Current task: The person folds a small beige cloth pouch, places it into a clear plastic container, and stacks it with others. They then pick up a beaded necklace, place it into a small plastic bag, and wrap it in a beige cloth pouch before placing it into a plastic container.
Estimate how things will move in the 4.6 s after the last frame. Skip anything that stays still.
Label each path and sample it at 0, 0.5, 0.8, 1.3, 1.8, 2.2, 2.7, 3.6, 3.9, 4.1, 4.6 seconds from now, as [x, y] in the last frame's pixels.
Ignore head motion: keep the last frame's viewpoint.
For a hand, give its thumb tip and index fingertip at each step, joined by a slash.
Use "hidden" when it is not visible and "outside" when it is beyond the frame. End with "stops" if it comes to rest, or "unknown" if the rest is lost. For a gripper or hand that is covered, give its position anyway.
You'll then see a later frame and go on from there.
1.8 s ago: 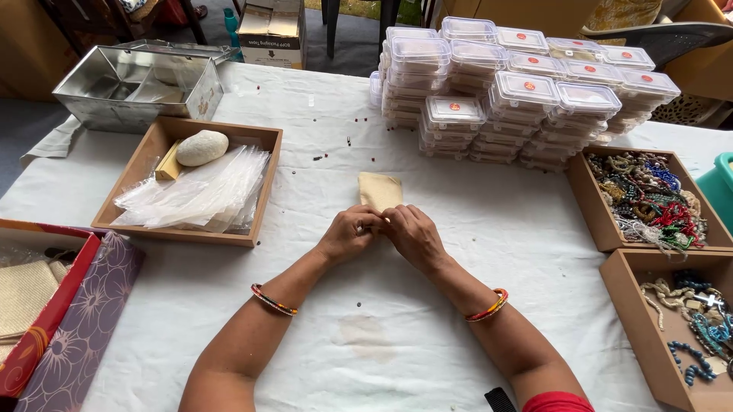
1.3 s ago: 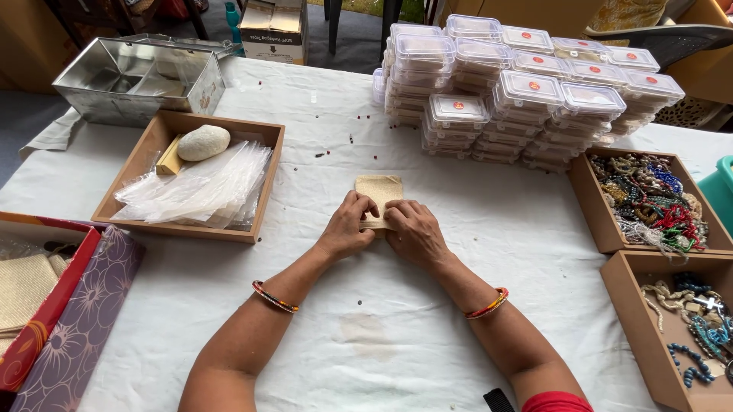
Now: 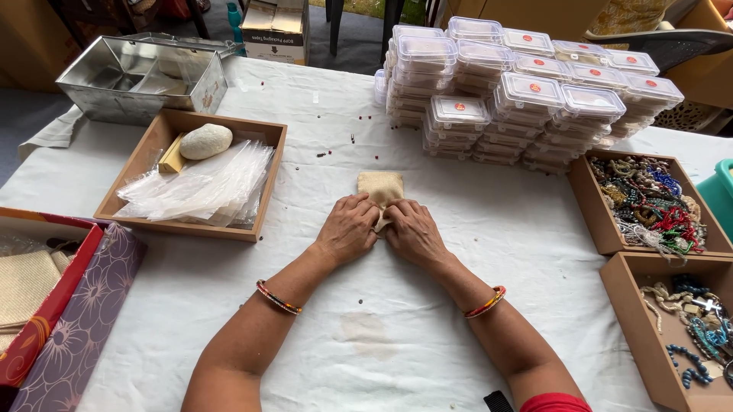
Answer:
small beige cloth pouch: [381, 193] [382, 192] [379, 191] [381, 203] [379, 214] [377, 214] [379, 214] [377, 206] [377, 205] [376, 232] [375, 227]
left hand: [374, 230]/[375, 212] [371, 233]/[378, 206] [371, 232]/[377, 202] [365, 223]/[369, 213] [346, 231]/[360, 212] [352, 226]/[354, 223] [366, 235]/[365, 230] [370, 239]/[363, 232] [362, 230]/[367, 223] [362, 241]/[369, 232] [366, 219]/[374, 206]
right hand: [388, 228]/[388, 216] [391, 228]/[387, 209] [391, 229]/[385, 199] [394, 226]/[390, 203] [403, 235]/[404, 222] [392, 237]/[399, 233] [411, 224]/[407, 228] [380, 241]/[388, 238] [381, 238]/[377, 227] [384, 243]/[389, 246] [385, 223]/[384, 212]

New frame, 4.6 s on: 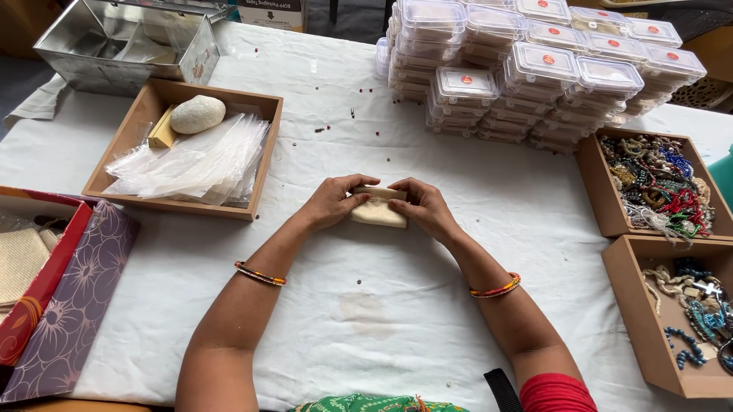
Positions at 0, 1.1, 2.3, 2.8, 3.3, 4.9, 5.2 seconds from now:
small beige cloth pouch: [379, 207] [400, 187] [378, 206] [385, 190] [377, 186] [385, 195] [385, 196]
right hand: [390, 203]/[389, 191] [413, 178]/[409, 175] [395, 195]/[394, 189] [396, 196]/[390, 187] [394, 201]/[379, 184] [398, 202]/[383, 192] [399, 203]/[383, 193]

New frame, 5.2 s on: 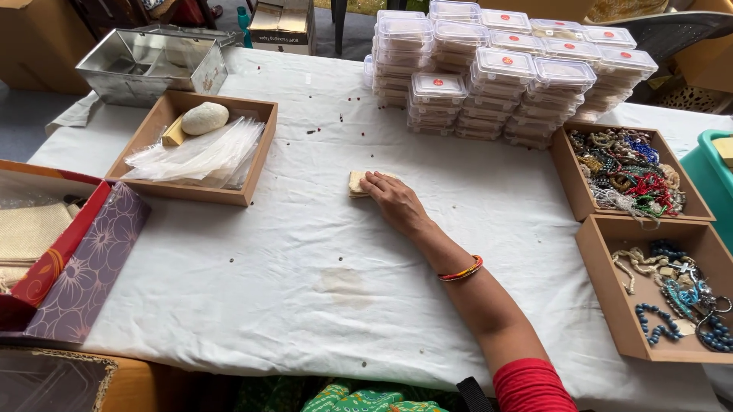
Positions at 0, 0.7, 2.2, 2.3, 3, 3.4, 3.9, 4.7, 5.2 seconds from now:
small beige cloth pouch: [364, 183] [397, 149] [360, 188] [358, 186] [359, 187] [363, 189] [361, 197] [371, 185] [373, 183]
clear plastic lidded container: hidden [345, 168] [367, 182] [367, 180] [367, 178] [366, 183] [361, 196] [371, 184] [370, 182]
left hand: [54, 230]/[63, 203] [345, 156]/[320, 147] [349, 189]/[346, 181] [351, 193]/[354, 176] [351, 200]/[354, 165] [349, 198]/[339, 141] [343, 225]/[359, 183] [371, 196]/[369, 175] [365, 185]/[361, 169]
right hand: [377, 189]/[363, 180] [413, 162]/[410, 146] [365, 212]/[359, 198] [362, 217]/[353, 198] [360, 219]/[366, 204] [364, 206]/[376, 177] [365, 222]/[368, 163] [377, 199]/[380, 157] [378, 195]/[373, 167]

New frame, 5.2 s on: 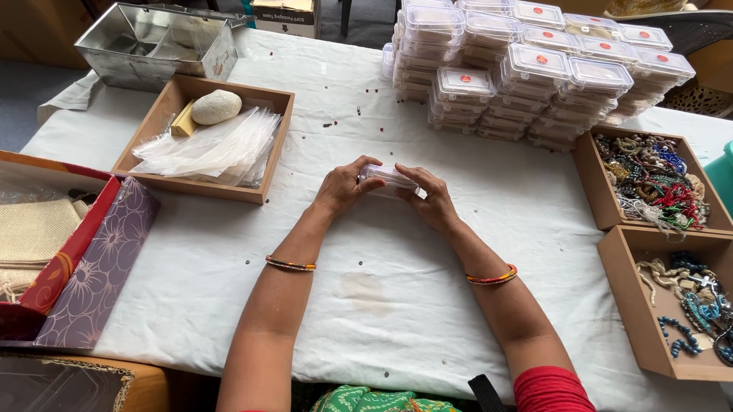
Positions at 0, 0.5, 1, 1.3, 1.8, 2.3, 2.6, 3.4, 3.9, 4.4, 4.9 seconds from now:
clear plastic lidded container: [388, 181] [393, 179] [395, 182] [394, 183] [388, 178] [390, 178] [389, 177] [456, 79] [464, 69] [469, 64] [469, 64]
left hand: [384, 184]/[378, 166] [387, 188]/[382, 163] [387, 195]/[383, 169] [386, 195]/[385, 171] [384, 189]/[383, 162] [384, 189]/[383, 162] [385, 189]/[384, 162] [385, 179]/[369, 133] [377, 177]/[374, 152] [375, 176]/[372, 155] [367, 181]/[365, 162]
right hand: [396, 194]/[393, 166] [396, 194]/[410, 150] [395, 198]/[408, 155] [394, 196]/[413, 152] [398, 190]/[397, 166] [398, 188]/[403, 157] [402, 186]/[399, 165] [467, 90]/[465, 78] [477, 82]/[473, 69] [596, 122]/[602, 122] [649, 292]/[683, 255]

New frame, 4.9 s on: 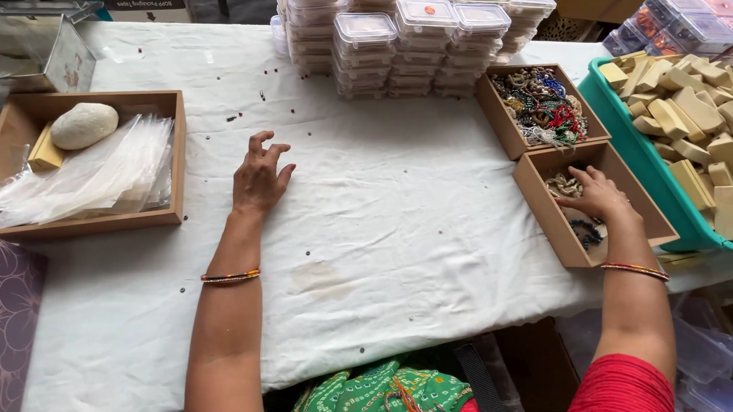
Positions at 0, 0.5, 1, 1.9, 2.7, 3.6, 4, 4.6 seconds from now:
cream beaded necklace: [562, 187] [567, 193] [571, 129] [290, 196] [305, 185] [329, 167] stops
left hand: [294, 169]/[286, 150] [291, 171]/[284, 153] [301, 169]/[293, 153] [303, 149]/[298, 155] [311, 153]/[311, 153] [331, 159]/[319, 137] [317, 149]/[322, 155] [316, 153]/[320, 158]
right hand: [554, 204]/[571, 167] [561, 174]/[564, 163] [569, 114]/[575, 108] [318, 178]/[304, 161] [318, 154]/[317, 146] [343, 135]/[344, 129] [342, 133]/[341, 127] [317, 154]/[324, 148]

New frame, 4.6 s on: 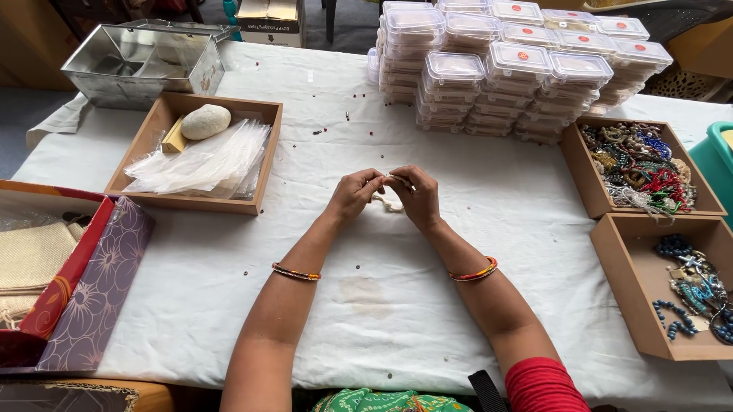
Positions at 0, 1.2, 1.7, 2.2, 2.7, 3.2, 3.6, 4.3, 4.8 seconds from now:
cream beaded necklace: [387, 195] [381, 199] [384, 190] [381, 189] [382, 190] [381, 186] [370, 175] [377, 183] [379, 187]
left hand: [383, 177]/[386, 183] [378, 175]/[379, 189] [387, 184]/[384, 183] [385, 182]/[385, 183] [385, 182]/[386, 182] [381, 172]/[384, 178] [371, 161]/[375, 157] [375, 171]/[376, 180] [375, 171]/[378, 178]
right hand: [384, 179]/[391, 175] [380, 186]/[390, 183] [390, 189]/[396, 179] [382, 188]/[379, 170] [380, 186]/[389, 179] [393, 174]/[399, 173] [373, 190]/[372, 179] [379, 181]/[385, 176] [387, 172]/[390, 164]

